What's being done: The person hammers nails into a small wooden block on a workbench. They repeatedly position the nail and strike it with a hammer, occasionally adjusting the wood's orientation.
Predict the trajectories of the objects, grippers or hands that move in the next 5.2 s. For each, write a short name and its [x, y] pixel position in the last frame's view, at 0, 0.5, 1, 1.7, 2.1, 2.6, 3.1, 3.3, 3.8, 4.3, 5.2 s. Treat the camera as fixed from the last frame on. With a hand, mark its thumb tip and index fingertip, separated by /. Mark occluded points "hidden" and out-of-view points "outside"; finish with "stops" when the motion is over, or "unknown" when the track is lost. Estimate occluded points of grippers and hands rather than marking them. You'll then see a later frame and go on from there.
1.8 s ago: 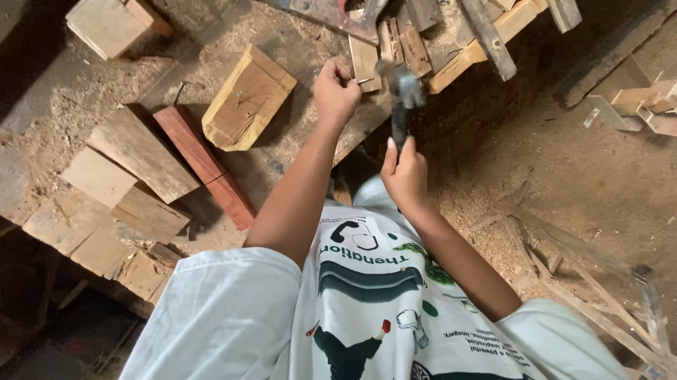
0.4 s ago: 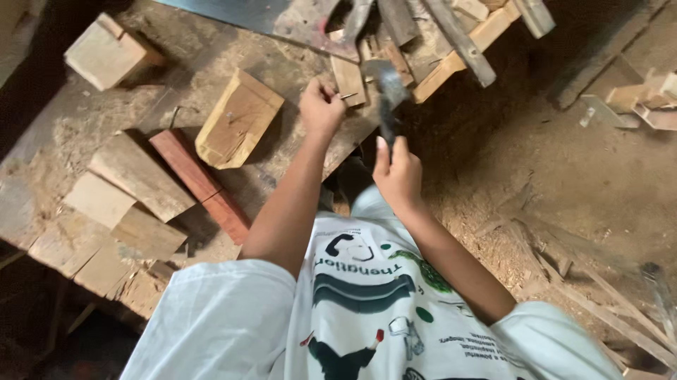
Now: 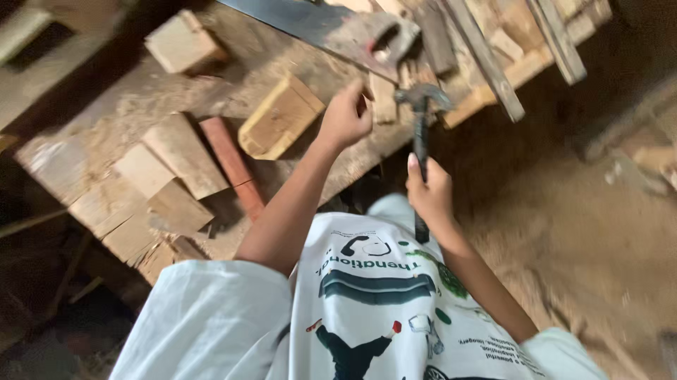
claw hammer with black handle: [421, 142] [333, 128] [319, 122] [284, 134] [251, 136] [276, 128] [272, 130] [265, 142] [273, 150] [268, 155] [267, 153]
small yellowish wooden block with tapered end: [280, 117] [280, 117] [257, 111] [258, 145] stops
small metal nail: hidden hidden hidden [285, 165] [242, 166] [237, 154] [239, 156] stops
left hand: [363, 108]/[366, 97] [309, 153]/[307, 122] [240, 158]/[198, 122] [280, 172]/[272, 159] [242, 168]/[245, 167] [241, 153]/[236, 153] [241, 154]/[235, 154] [241, 151]/[236, 154] [242, 154]/[236, 156] [243, 154]/[235, 157] [250, 158]/[239, 158]
right hand: [410, 158]/[412, 176] [326, 166]/[327, 161] [315, 154]/[322, 152] [294, 166]/[296, 160] [272, 162]/[273, 159] [283, 146]/[291, 144] [273, 147]/[287, 146] [276, 159]/[295, 158] [285, 166]/[303, 159] [280, 171]/[298, 166] [282, 169]/[298, 167]

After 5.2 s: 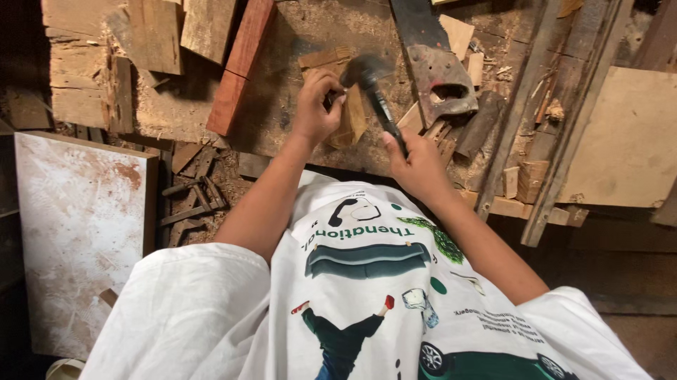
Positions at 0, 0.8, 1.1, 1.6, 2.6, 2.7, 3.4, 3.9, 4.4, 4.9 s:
claw hammer with black handle: [384, 114] [397, 113] [378, 136] [402, 123] [404, 120] [402, 121] [395, 122] [403, 113] [400, 115] [398, 126]
left hand: [342, 99]/[338, 91] [362, 138]/[320, 73] [360, 141]/[319, 74] [363, 140]/[321, 74] [358, 119]/[332, 87] [354, 110]/[341, 97] [350, 104]/[342, 104] [350, 107]/[343, 104] stops
right hand: [386, 137]/[391, 146] [396, 135]/[400, 154] [380, 155]/[381, 167] [403, 133]/[400, 156] [404, 126]/[401, 150] [402, 130]/[404, 154] [393, 143]/[399, 151] [403, 129]/[407, 143] [400, 133]/[405, 148] [396, 148]/[402, 157]

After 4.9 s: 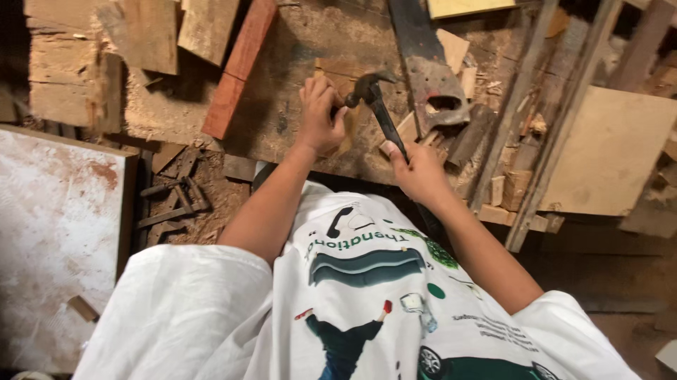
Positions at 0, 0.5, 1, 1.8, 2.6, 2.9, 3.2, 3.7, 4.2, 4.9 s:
claw hammer with black handle: [389, 131] [408, 132] [402, 106] [385, 109] [365, 109] [363, 107] [358, 109] [365, 109] [361, 110] [367, 104]
small yellowish wooden block with tapered end: [338, 103] [339, 104] [339, 61] [333, 55] [328, 52] [329, 51] [328, 48] [327, 49] [319, 48] [319, 48]
small metal nail: [352, 102] [371, 98] [371, 98] [371, 98] [371, 98] hidden hidden hidden [329, 1] outside
left hand: [342, 112]/[336, 107] [355, 148]/[313, 100] [329, 92]/[316, 38] [317, 62]/[310, 31] [314, 61]/[308, 29] [314, 60]/[307, 26] [313, 57]/[307, 25] [312, 59]/[308, 24] [321, 64]/[319, 55] [322, 59]/[318, 59]
right hand: [387, 152]/[391, 161] [397, 148]/[402, 164] [399, 107]/[390, 125] [383, 113]/[373, 132] [358, 120]/[356, 135] [355, 118]/[354, 138] [351, 118]/[351, 141] [360, 117]/[354, 134] [358, 118]/[354, 139] [362, 116]/[359, 135]

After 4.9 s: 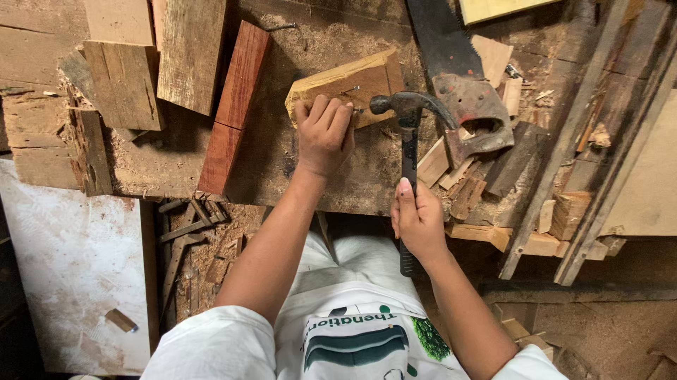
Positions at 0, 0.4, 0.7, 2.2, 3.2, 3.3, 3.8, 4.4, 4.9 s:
claw hammer with black handle: [408, 164] [398, 166] [407, 174] [399, 170] [454, 180] [448, 183] [440, 191] [400, 201] [431, 170]
small yellowish wooden block with tapered end: [347, 93] [347, 93] [347, 93] [347, 93] [361, 103] [360, 104] [363, 118] [360, 123] [363, 116]
small metal nail: [355, 110] [354, 106] [357, 110] [358, 113] [368, 151] stops
left hand: [352, 105]/[347, 109] [352, 107]/[346, 110] [354, 109]/[346, 112] [353, 110]/[346, 111] [375, 158]/[319, 106] [382, 155]/[317, 104] [377, 157]/[320, 112] stops
right hand: [402, 181]/[397, 201] [392, 188]/[394, 202] [396, 192]/[396, 198] [386, 191]/[388, 200] [435, 195]/[460, 148] [429, 203]/[451, 151] [420, 202]/[461, 157] [393, 227]/[415, 180] [415, 181]/[440, 134]

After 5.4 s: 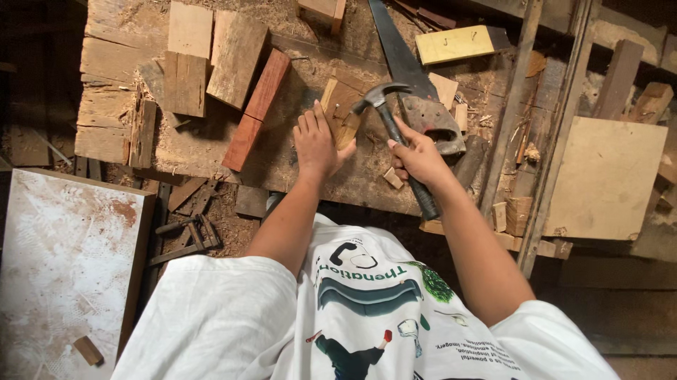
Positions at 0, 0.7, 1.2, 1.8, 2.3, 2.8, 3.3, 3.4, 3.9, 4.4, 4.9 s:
claw hammer with black handle: [396, 137] [384, 145] [380, 152] [394, 134] [395, 140] [382, 154] [393, 135] [395, 137] [422, 131] [437, 111] [397, 141]
right hand: [389, 146]/[392, 116] [376, 159]/[388, 117] [380, 162]/[386, 136] [386, 147]/[392, 114] [387, 152]/[392, 118] [382, 163]/[392, 127] [387, 150]/[388, 115] [387, 150]/[391, 117] [412, 154]/[426, 114] [422, 134]/[452, 98] [399, 144]/[388, 111]

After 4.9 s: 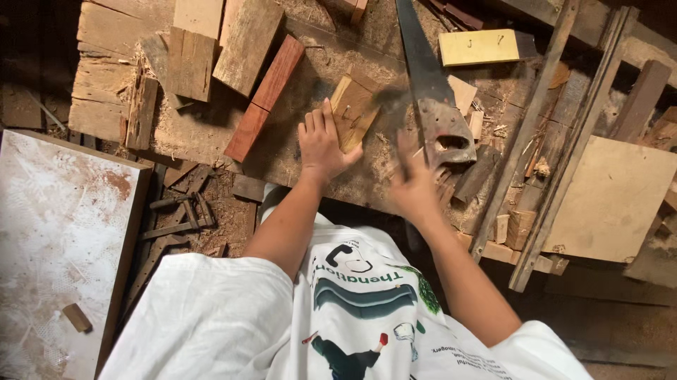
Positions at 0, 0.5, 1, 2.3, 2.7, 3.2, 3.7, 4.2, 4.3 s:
claw hammer with black handle: [402, 148] [390, 149] [420, 135] [384, 134] [390, 134] [405, 126] [400, 115] [369, 147] [377, 136]
right hand: [404, 150]/[396, 116] [388, 171]/[397, 129] [405, 163]/[426, 127] [382, 155]/[388, 111] [389, 155]/[393, 114] [397, 144]/[407, 101] [390, 143]/[410, 97] [371, 167]/[371, 120] [378, 166]/[386, 121]

